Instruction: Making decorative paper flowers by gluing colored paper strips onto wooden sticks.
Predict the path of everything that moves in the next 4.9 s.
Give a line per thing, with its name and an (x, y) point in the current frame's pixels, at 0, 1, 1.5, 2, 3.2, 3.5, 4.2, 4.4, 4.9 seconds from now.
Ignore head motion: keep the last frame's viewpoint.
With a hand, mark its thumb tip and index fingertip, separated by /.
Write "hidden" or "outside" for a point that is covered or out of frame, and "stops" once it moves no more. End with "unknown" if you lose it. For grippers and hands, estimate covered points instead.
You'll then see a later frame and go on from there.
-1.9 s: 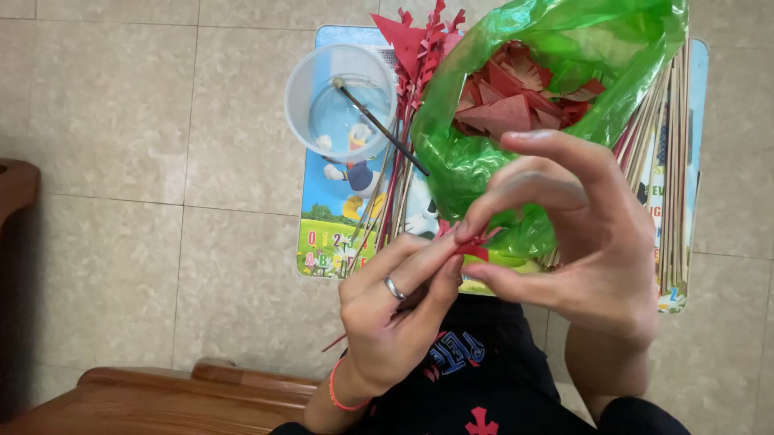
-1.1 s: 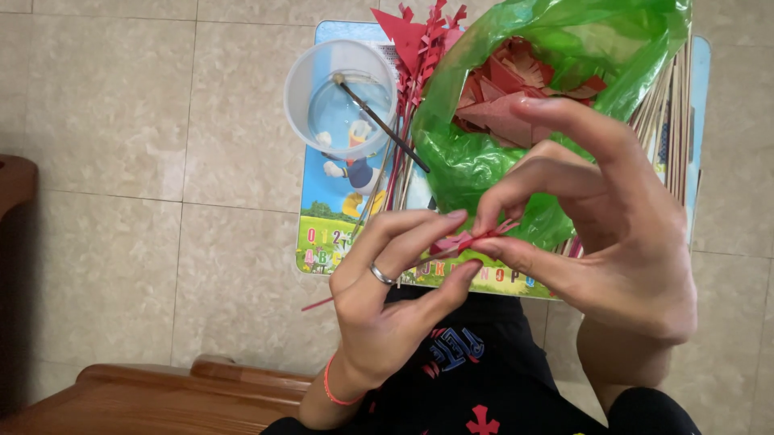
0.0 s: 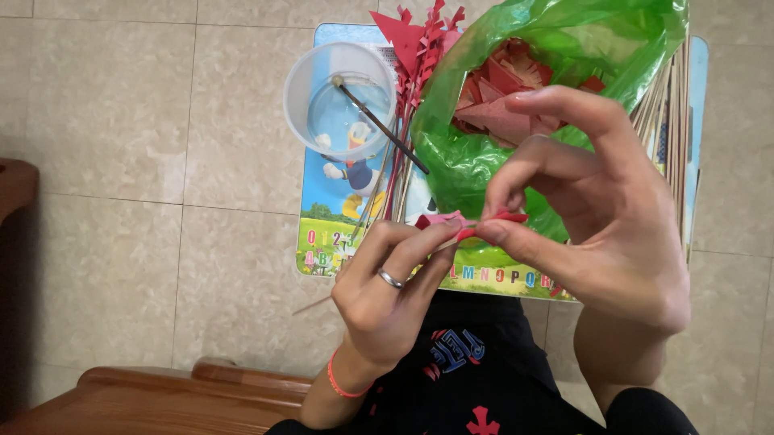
thin red-tinted wooden stick: (409, 257) (402, 263) (414, 252) (417, 255) (370, 235) (362, 233) (364, 225) (374, 223) (391, 212)
fringed red paper strip: (463, 226) (468, 235) (471, 237) (466, 251) (371, 219) (365, 223) (370, 209) (380, 206) (391, 199)
left hand: (452, 243)/(448, 218) (453, 247)/(451, 225) (455, 240)/(450, 219) (456, 242)/(449, 224) (402, 230)/(387, 213) (398, 227)/(409, 221) (401, 206)/(410, 194) (407, 203)/(416, 187) (418, 198)/(428, 192)
right hand: (483, 235)/(523, 110) (485, 236)/(537, 129) (476, 216)/(508, 233) (499, 237)/(541, 94) (451, 308)/(444, 239) (454, 304)/(450, 232) (406, 284)/(528, 261) (405, 263)/(475, 265) (415, 235)/(496, 237)

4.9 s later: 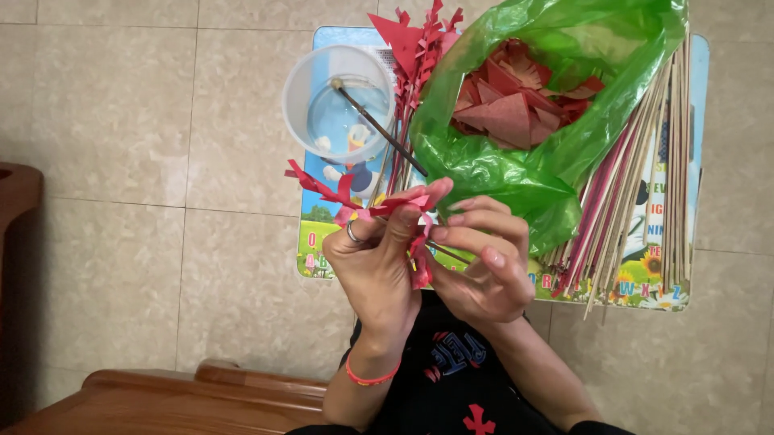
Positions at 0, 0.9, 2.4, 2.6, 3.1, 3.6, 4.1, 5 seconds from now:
thin red-tinted wooden stick: (385, 220) (412, 241) (420, 280) (416, 278) (416, 276) (423, 279) (449, 239) (476, 208)
fringed red paper strip: (385, 208) (426, 215) (420, 252) (419, 255) (422, 257) (425, 255) (457, 209) (491, 171)
left hand: (412, 206)/(422, 199) (431, 220)/(436, 205) (418, 288)/(422, 276) (415, 286)/(422, 274) (421, 284)/(421, 275) (429, 300)/(421, 281) (441, 291)/(442, 276) (453, 274)/(459, 261)
right hand: (411, 242)/(490, 248) (451, 260)/(521, 187) (455, 271)/(497, 206) (450, 276)/(493, 206) (445, 277)/(493, 205) (442, 281)/(488, 206) (455, 257)/(508, 179) (468, 235)/(493, 159)

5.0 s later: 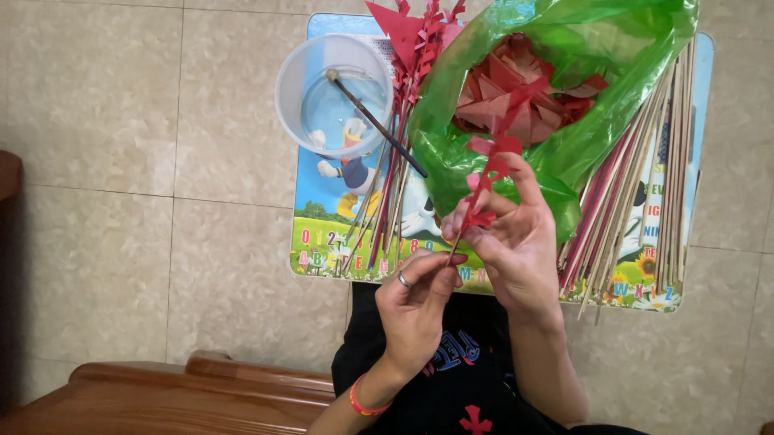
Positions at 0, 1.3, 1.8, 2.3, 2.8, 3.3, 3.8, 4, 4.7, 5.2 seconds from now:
thin red-tinted wooden stick: (475, 203) (462, 202) (447, 215) (456, 210) (403, 170) (394, 167) (383, 183) (375, 197) (374, 210) (374, 222)
fringed red paper strip: (492, 166) (469, 160) (438, 161) (458, 144) (380, 138) (374, 149) (363, 169) (355, 191) (356, 202) (359, 218)
left hand: (450, 268)/(456, 256) (445, 273)/(454, 268) (453, 271)/(462, 265) (452, 225)/(444, 207) (423, 206)/(409, 194) (431, 215)/(414, 193) (422, 217)/(411, 202) (427, 223)/(416, 227) (433, 234)/(421, 224) (433, 242)/(419, 233)
right hand: (468, 230)/(494, 154) (462, 236)/(483, 163) (454, 233)/(487, 160) (463, 227)/(510, 148) (440, 238)/(513, 153) (462, 222)/(517, 147) (452, 236)/(517, 163) (439, 241)/(462, 209) (442, 244)/(460, 229) (449, 244)/(462, 224)

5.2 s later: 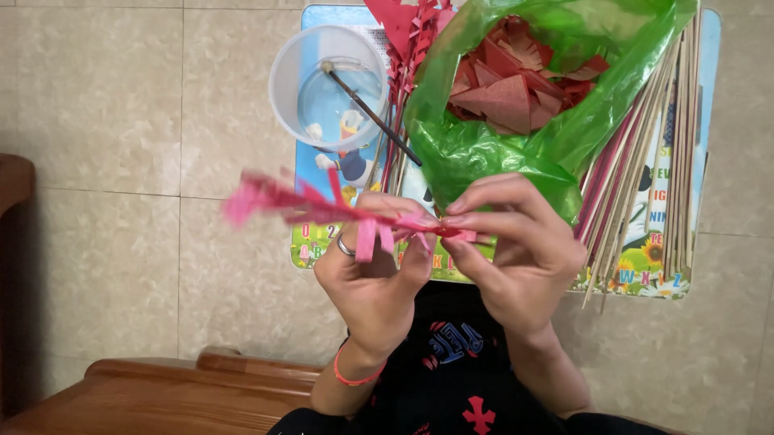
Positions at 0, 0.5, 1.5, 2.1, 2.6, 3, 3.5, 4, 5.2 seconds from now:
thin red-tinted wooden stick: (366, 217) (384, 197) (423, 181) (476, 173) (490, 172) (476, 166) (483, 166) (480, 157) (524, 181)
fringed red paper strip: (351, 214) (360, 180) (403, 135) (475, 127) (495, 111) (480, 102) (491, 104) (487, 108) (539, 142)
left hand: (426, 237)/(412, 227) (429, 235)/(426, 231) (438, 241)/(428, 224) (473, 268)/(473, 254) (475, 289)/(497, 289) (463, 280)/(487, 279) (467, 273)/(489, 268) (460, 265)/(472, 250) (454, 327)/(479, 368)
right hand: (445, 237)/(457, 217) (442, 238)/(449, 187) (463, 242)/(472, 150) (477, 234)/(486, 133) (503, 224)/(461, 145) (537, 197)/(485, 155) (483, 224)/(487, 204) (480, 214)/(489, 205) (490, 288)/(452, 203)

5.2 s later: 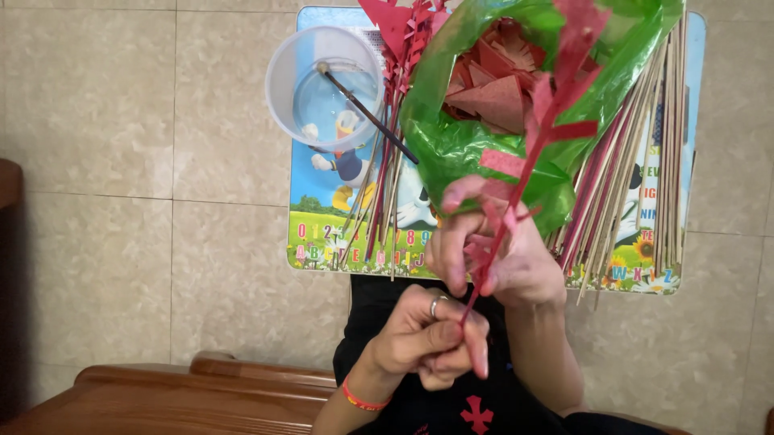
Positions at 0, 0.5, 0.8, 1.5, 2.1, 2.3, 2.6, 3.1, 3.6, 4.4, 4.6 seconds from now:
thin red-tinted wooden stick: (522, 181) (551, 192) (465, 151) (460, 147) (537, 160) (553, 172) (468, 153) (469, 151) (515, 176) (412, 153) (418, 143)
fringed red paper strip: (538, 143) (569, 161) (470, 118) (466, 119) (544, 140) (563, 145) (477, 119) (474, 125) (534, 130) (422, 41) (434, 36)
left hand: (452, 328)/(477, 368) (442, 327)/(471, 380) (431, 282)/(469, 300) (434, 261)/(434, 249) (447, 305)/(471, 337) (456, 312)/(482, 344) (435, 277)/(465, 285) (443, 268)/(447, 257) (452, 289)/(483, 313) (392, 263)/(403, 242) (392, 255)/(402, 236)
right hand: (490, 288)/(451, 203) (465, 216)/(422, 166) (519, 217)/(533, 195) (440, 234)/(486, 182) (491, 270)/(446, 196) (508, 277)/(449, 200) (541, 220)/(462, 185) (534, 271)/(454, 224) (498, 243)/(478, 252) (418, 104)/(422, 103) (437, 105)/(433, 97)

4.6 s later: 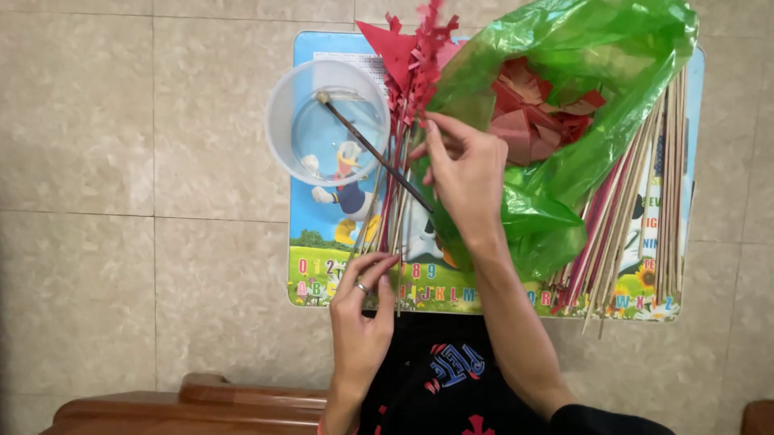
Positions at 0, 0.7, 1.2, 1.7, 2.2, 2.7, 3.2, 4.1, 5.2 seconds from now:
plain wooden stick: hidden hidden hidden (574, 268) (660, 298) (693, 264) (695, 268) (714, 223) (648, 173)
folded red paper piece: hidden hidden hidden hidden hidden (507, 120) (511, 126) (529, 112) (579, 181)
left hand: (385, 278)/(394, 258) (412, 270)/(421, 253) (454, 266)/(464, 246) (459, 274)/(474, 261) (508, 265)/(526, 248) (543, 147)/(540, 99) (537, 137)/(527, 129) (515, 127)/(512, 118) (525, 175)/(535, 147)
right hand: (427, 125)/(422, 115) (630, 184)/(632, 181) (596, 184)/(604, 179) (588, 230)/(596, 206) (651, 261)/(661, 247) (759, 298)/(706, 281) (731, 285)/(699, 272) outside/(743, 259) (634, 185)/(662, 150)

